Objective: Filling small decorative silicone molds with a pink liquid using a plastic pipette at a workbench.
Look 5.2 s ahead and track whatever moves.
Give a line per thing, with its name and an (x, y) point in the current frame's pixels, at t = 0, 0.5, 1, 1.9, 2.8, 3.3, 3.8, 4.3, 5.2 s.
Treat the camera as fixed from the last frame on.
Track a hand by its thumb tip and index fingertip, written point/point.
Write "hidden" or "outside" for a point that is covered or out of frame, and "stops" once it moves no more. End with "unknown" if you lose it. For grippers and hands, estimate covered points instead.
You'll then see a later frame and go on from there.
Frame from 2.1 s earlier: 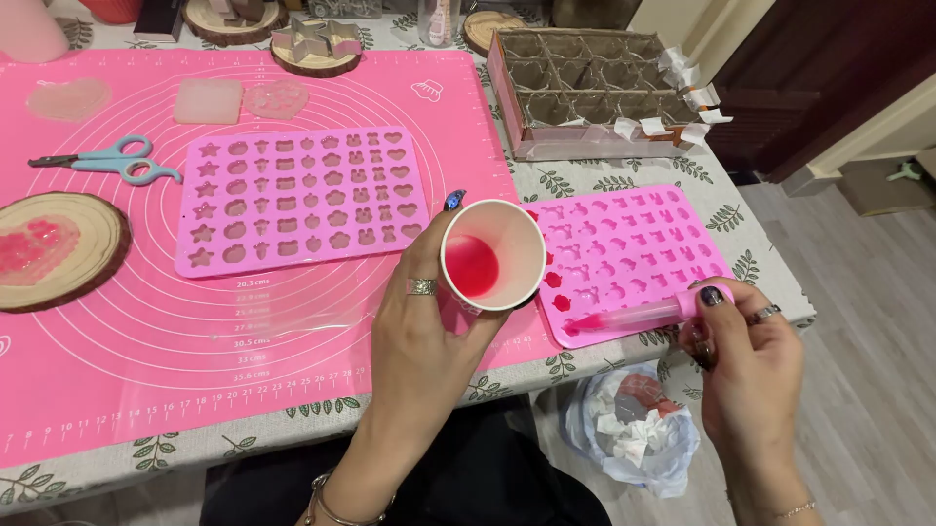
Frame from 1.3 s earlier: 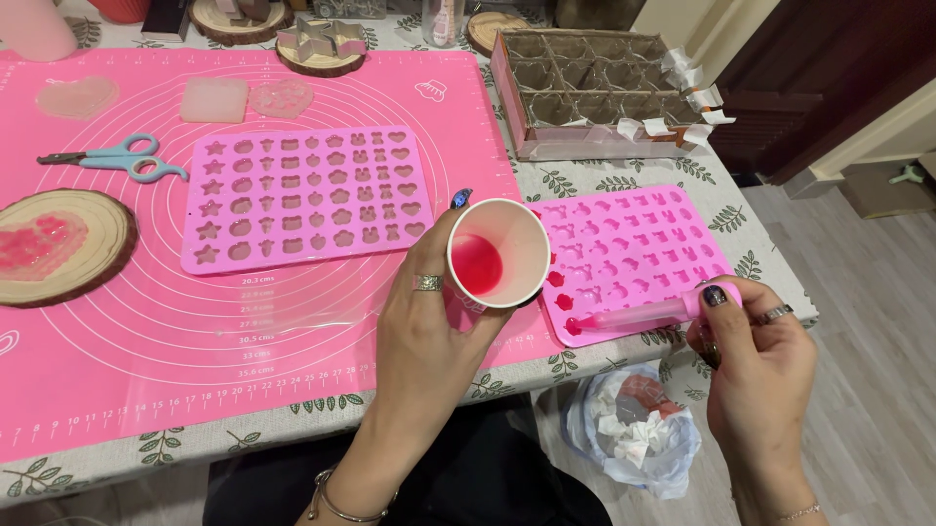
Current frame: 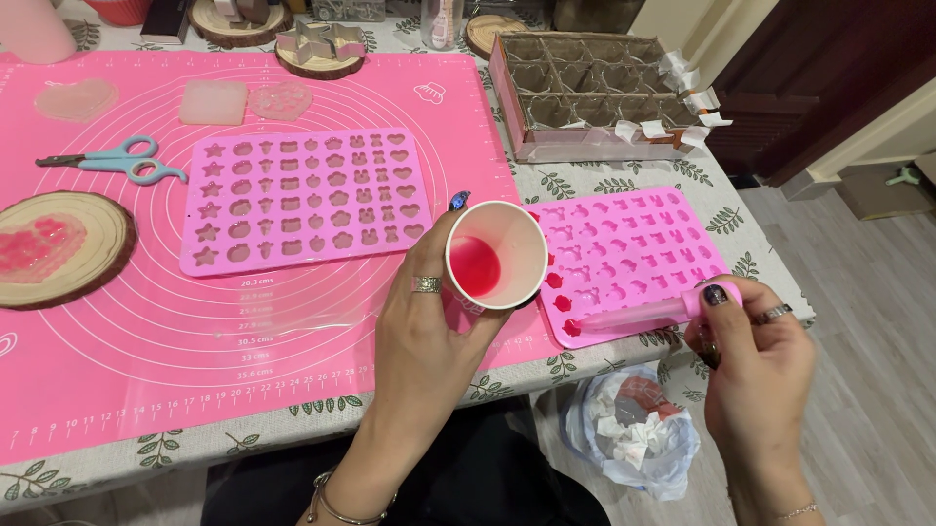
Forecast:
white paper cup: (494, 260) (496, 260) (528, 281) (527, 280) (499, 231) (490, 235) stops
plastic pipette with pink bulb: (660, 310) (665, 304) (580, 277) (576, 274) (638, 186) (621, 197) (622, 198) (623, 198) (635, 190)
left hand: (516, 300)/(455, 206) (518, 301)/(458, 210) (529, 321)/(491, 234) (531, 321)/(489, 233) (530, 272)/(458, 182) (517, 276)/(450, 191) stops
right hand: (717, 294)/(708, 289) (725, 288)/(712, 286) (626, 273)/(634, 257) (625, 268)/(629, 248) (700, 168)/(691, 178) (670, 180)/(662, 188) (673, 180)/(665, 188) (671, 179)/(663, 187) (686, 174)/(674, 183)

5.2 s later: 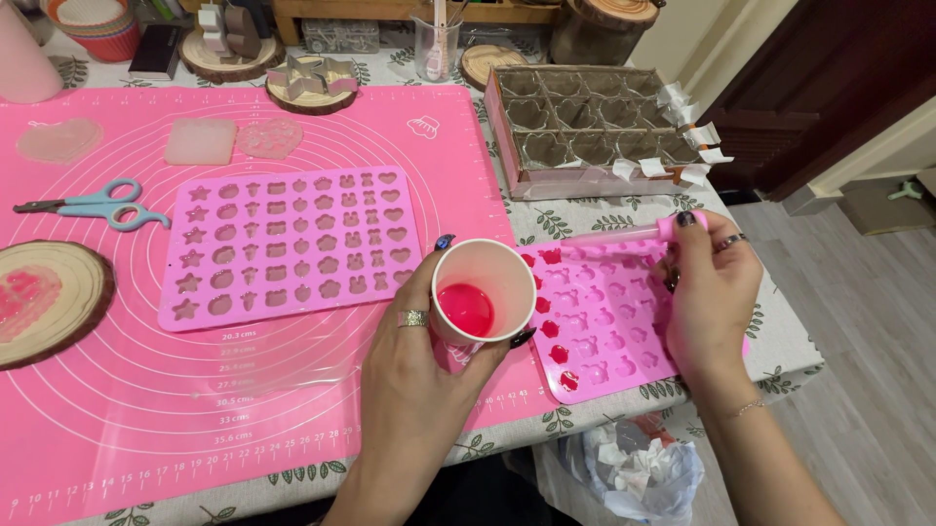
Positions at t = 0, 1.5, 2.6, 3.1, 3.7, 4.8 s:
white paper cup: (480, 297) (527, 325) (493, 306) (491, 305) (493, 304) (526, 334)
plastic pipette with pink bulb: (633, 234) (574, 311) (634, 260) (631, 261) (635, 262) (557, 328)
left hand: (513, 340)/(440, 250) (531, 370)/(490, 271) (520, 351)/(450, 255) (519, 350)/(448, 255) (522, 349)/(452, 252) (532, 372)/(490, 284)
right hand: (687, 220)/(675, 228) (612, 310)/(620, 279) (694, 243)/(683, 245) (686, 243)/(676, 247) (683, 242)/(674, 246) (584, 324)/(593, 311)

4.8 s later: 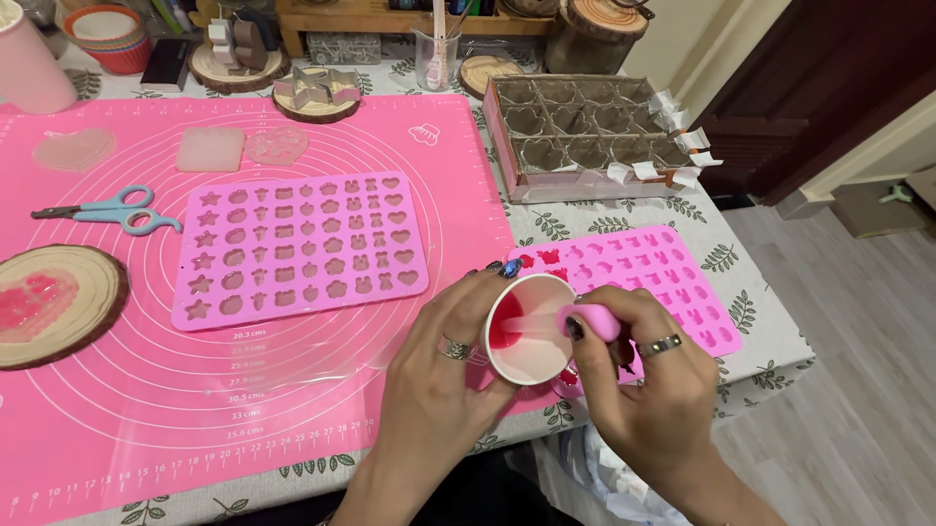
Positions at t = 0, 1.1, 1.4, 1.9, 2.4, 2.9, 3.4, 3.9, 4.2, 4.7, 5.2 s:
white paper cup: (529, 329) (516, 317) (499, 307) (496, 305) (496, 306) (497, 305) (495, 304) (495, 307) (495, 306) (504, 309) (503, 311)
plastic pipette with pink bulb: (559, 323) (627, 253) (648, 243) (625, 268) (623, 264) (620, 262) (632, 263) (633, 266) (640, 265) (638, 286) (646, 283)
left hand: (534, 366)/(495, 281) (533, 365)/(477, 269) (529, 349)/(460, 260) (520, 344)/(454, 259) (519, 346)/(453, 260) (523, 345)/(457, 257) (519, 344)/(454, 261) (521, 346)/(455, 260) (521, 345)/(455, 260) (526, 353)/(466, 261) (524, 351)/(466, 262)
right hand: (584, 318)/(592, 307) (709, 242)/(682, 252) (721, 235)/(702, 247) (680, 258)/(670, 258) (673, 256)/(665, 255) (670, 253)/(660, 252) (688, 254)/(676, 258) (686, 258)/(675, 259) (694, 256)/(680, 260) (689, 272)/(681, 270) (691, 270)/(686, 271)

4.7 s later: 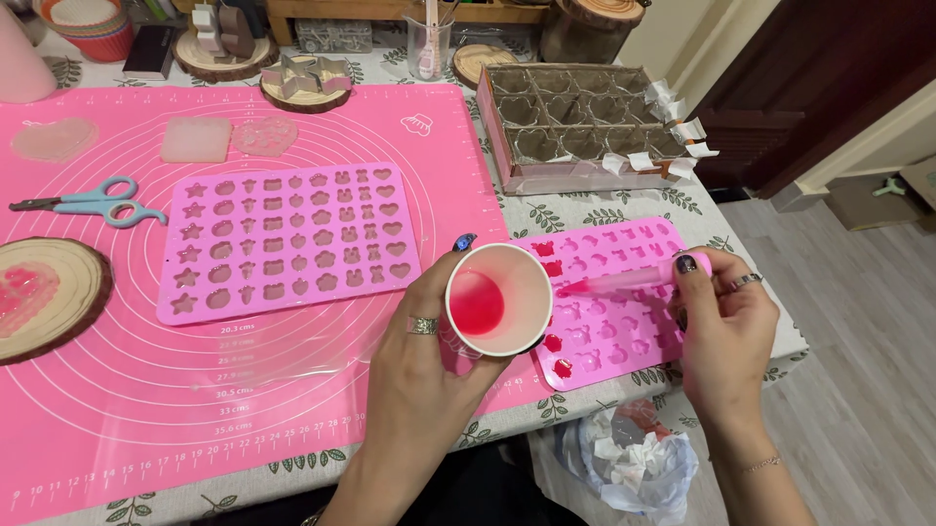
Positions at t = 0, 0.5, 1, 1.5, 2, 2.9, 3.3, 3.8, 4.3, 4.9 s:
white paper cup: (496, 302) (495, 304) (496, 304) (520, 323) (517, 321) (489, 301) (490, 303) (489, 300) (489, 301) (497, 308)
plastic pipette with pink bulb: (635, 278) (643, 275) (663, 267) (549, 322) (551, 320) (646, 271) (632, 281) (634, 277) (635, 277) (656, 270)
left hand: (519, 347)/(456, 252) (517, 345)/(456, 253) (519, 346)/(460, 256) (531, 358)/(484, 275) (522, 359)/(480, 271) (516, 343)/(447, 253) (514, 343)/(449, 252) (513, 343)/(447, 251) (513, 342)/(447, 254) (522, 350)/(460, 260)
right hand: (688, 263)/(679, 262) (690, 261)/(684, 262) (721, 256)/(711, 260) (577, 318)/(584, 311) (573, 326)/(587, 302) (708, 264)/(698, 265) (688, 267)/(679, 265) (688, 263)/(678, 262) (690, 263)/(681, 261) (732, 255)/(716, 255)

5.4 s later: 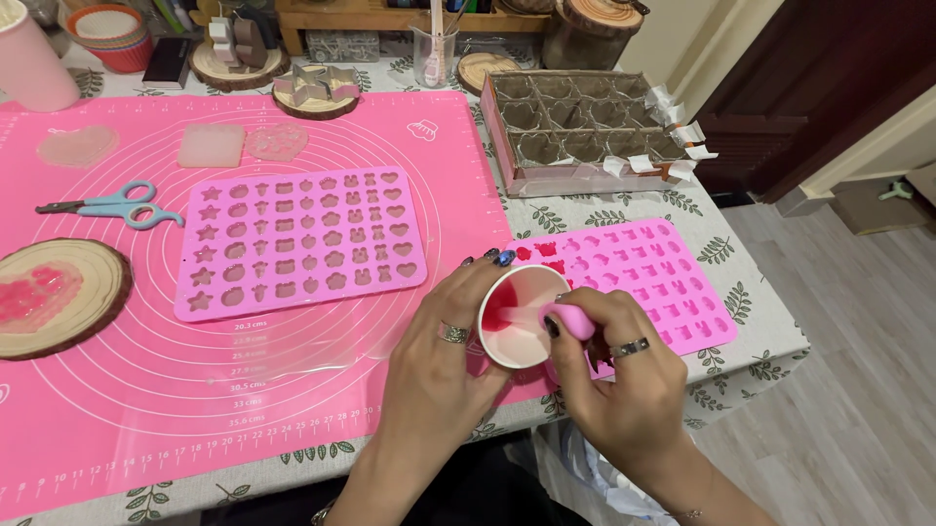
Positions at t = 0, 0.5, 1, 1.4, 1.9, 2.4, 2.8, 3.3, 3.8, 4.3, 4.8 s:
white paper cup: (522, 316) (520, 314) (514, 304) (500, 299) (502, 298) (499, 299) (500, 300) (503, 301) (523, 315) (527, 318) (523, 312)
plastic pipette with pink bulb: (544, 319) (553, 310) (603, 275) (672, 295) (652, 301) (655, 302) (656, 301) (681, 283) (571, 316) (559, 319) (589, 299)
left hand: (525, 350)/(490, 268) (522, 355)/(487, 269) (532, 351)/(477, 258) (524, 337)/(461, 246) (526, 339)/(463, 247) (522, 340)/(459, 250) (521, 339)/(462, 248) (523, 340)/(466, 253) (527, 359)/(490, 272) (526, 357)/(493, 271) (538, 359)/(485, 266)
right hand: (564, 318)/(573, 299) (569, 314)/(584, 296) (681, 260)/(662, 254) (743, 287)/(728, 284) (709, 291)/(701, 288) (707, 290)/(701, 285) (705, 289)/(702, 287) (745, 279)/(738, 276) (603, 317)/(614, 298) (578, 319)/(592, 302) (650, 286)/(642, 275)

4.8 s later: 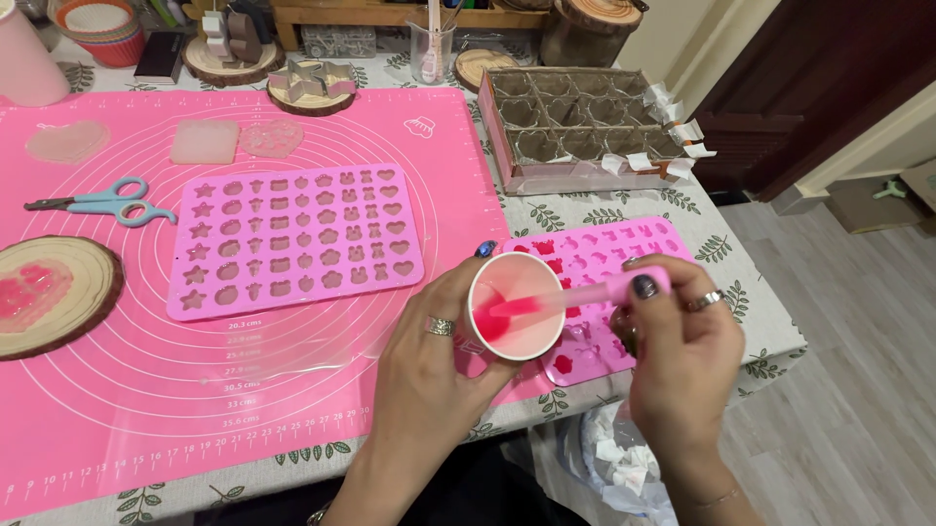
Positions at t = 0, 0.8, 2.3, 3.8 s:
white paper cup: (513, 308) (493, 296) stops
plastic pipette with pink bulb: (581, 295) (657, 320) (644, 297) (664, 319)
left hand: (529, 356)/(475, 262) (520, 334)/(456, 246) stops
right hand: (643, 282)/(635, 270) (720, 310)/(709, 307) (704, 285)/(693, 284) (718, 304)/(711, 299)

